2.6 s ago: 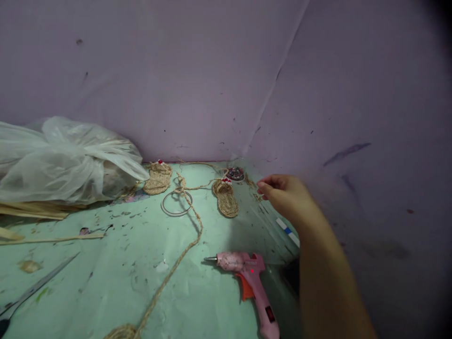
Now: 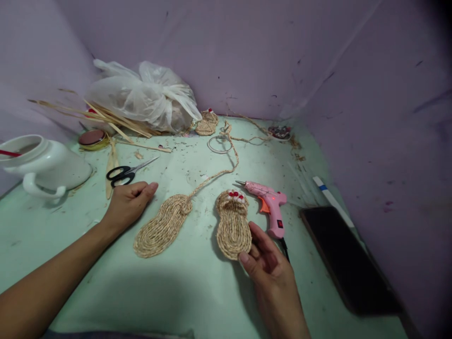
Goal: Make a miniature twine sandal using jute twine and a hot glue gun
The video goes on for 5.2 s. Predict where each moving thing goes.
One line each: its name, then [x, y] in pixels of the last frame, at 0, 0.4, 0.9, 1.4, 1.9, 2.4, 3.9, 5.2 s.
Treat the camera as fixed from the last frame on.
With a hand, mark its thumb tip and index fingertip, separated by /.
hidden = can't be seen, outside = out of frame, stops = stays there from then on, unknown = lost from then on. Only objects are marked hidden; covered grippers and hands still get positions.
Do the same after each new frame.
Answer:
coiled jute twine sole: [162, 226] [162, 226] [162, 226] [162, 226] [176, 233] [165, 228] [171, 245] [171, 232]
twine sandal with red and white beads: [233, 224] [234, 225] [276, 154] [262, 155] stops
left hand: [156, 185]/[143, 203] [156, 186]/[143, 202] [155, 186]/[139, 202] [155, 191]/[154, 199] [157, 213]/[152, 223] [154, 197]/[157, 204] [157, 217]/[164, 219] [155, 200]/[164, 209]
right hand: [241, 250]/[249, 224] [243, 249]/[252, 226] [287, 171]/[287, 163] [242, 178]/[249, 170] [174, 226]/[177, 209] [186, 218]/[188, 215] [174, 149]/[174, 159] unknown

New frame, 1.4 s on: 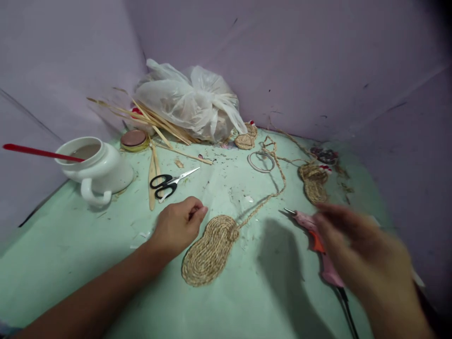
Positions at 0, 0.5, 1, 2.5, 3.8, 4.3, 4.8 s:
coiled jute twine sole: [210, 250] [213, 250] [215, 254] [225, 276] [221, 258] stops
pink hot glue gun: [315, 233] [315, 233] [315, 233] [315, 233] [315, 233] [320, 235] [330, 242]
left hand: [203, 209]/[200, 216] [205, 234]/[199, 244] [201, 215]/[200, 221] [227, 253]/[222, 248] [216, 227]/[217, 234] [214, 227]/[216, 228] [214, 225]/[218, 224]
right hand: [314, 215]/[314, 204] [237, 261]/[232, 236] [240, 247]/[238, 242] [254, 179]/[242, 184] unknown

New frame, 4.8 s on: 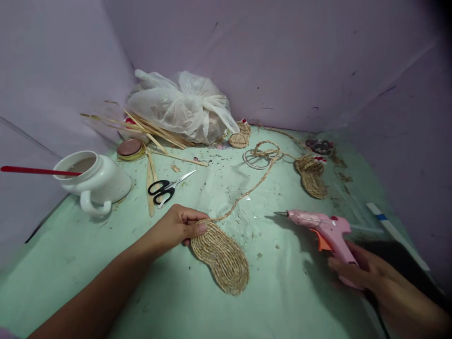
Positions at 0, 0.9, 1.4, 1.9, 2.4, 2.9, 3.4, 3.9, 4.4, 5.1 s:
coiled jute twine sole: [220, 257] [223, 257] [224, 259] [224, 259] [223, 259] [222, 258] [222, 258] [223, 258] [222, 262] [221, 270]
pink hot glue gun: [328, 234] [275, 232] [266, 229] [266, 230] [271, 233] [274, 236] [288, 225] [302, 213] stops
right hand: [323, 252]/[320, 251] [282, 250]/[263, 248] [271, 248]/[257, 246] [268, 249]/[256, 242] [275, 252]/[263, 258] [281, 256]/[267, 262] unknown

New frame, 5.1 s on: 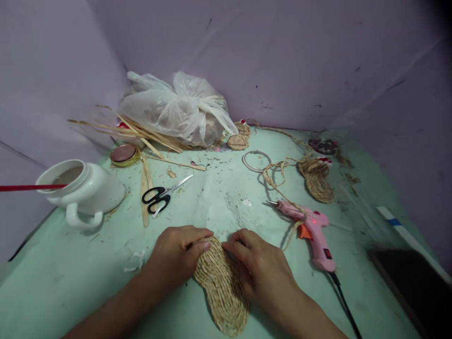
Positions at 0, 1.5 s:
left hand: [207, 242]/[215, 238] [205, 284]/[220, 226]
right hand: [241, 264]/[221, 252] [241, 253]/[227, 245]

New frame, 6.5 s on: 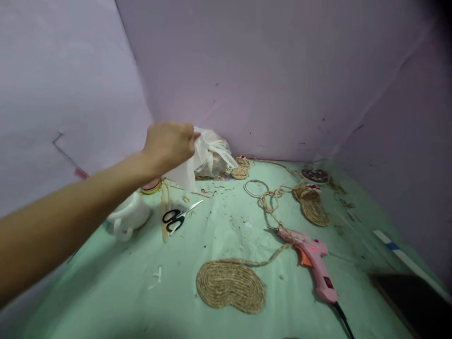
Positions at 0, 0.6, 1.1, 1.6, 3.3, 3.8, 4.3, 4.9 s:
coiled jute twine sole: [230, 286] [230, 286] [230, 286] [236, 284] [243, 276] [243, 276] [243, 276] [245, 293]
twine sandal with red and white beads: [311, 203] [311, 203] [311, 203] [311, 203] [311, 203] [325, 209] [347, 219] [215, 263]
white tissue paper: [182, 173] [203, 202] [195, 207] [190, 196] stops
left hand: [195, 133]/[186, 141] [191, 192]/[196, 195] [193, 200]/[190, 184] [217, 278]/[218, 253] unknown

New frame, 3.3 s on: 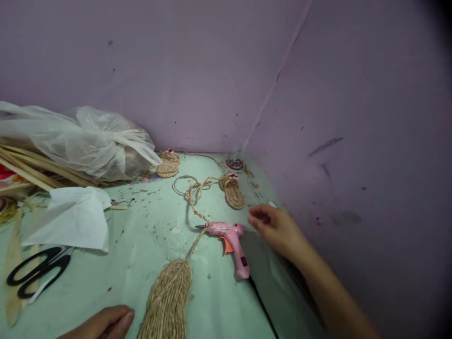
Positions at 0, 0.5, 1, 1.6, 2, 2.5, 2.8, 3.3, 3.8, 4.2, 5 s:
coiled jute twine sole: [167, 300] [167, 300] [167, 300] [165, 329] [167, 325] [164, 325] [151, 332] outside outside [150, 333] [151, 330]
twine sandal with red and white beads: [232, 190] [239, 196] [249, 206] [109, 326] [113, 314] [117, 312] [94, 302] outside [206, 319] [200, 312] [196, 312]

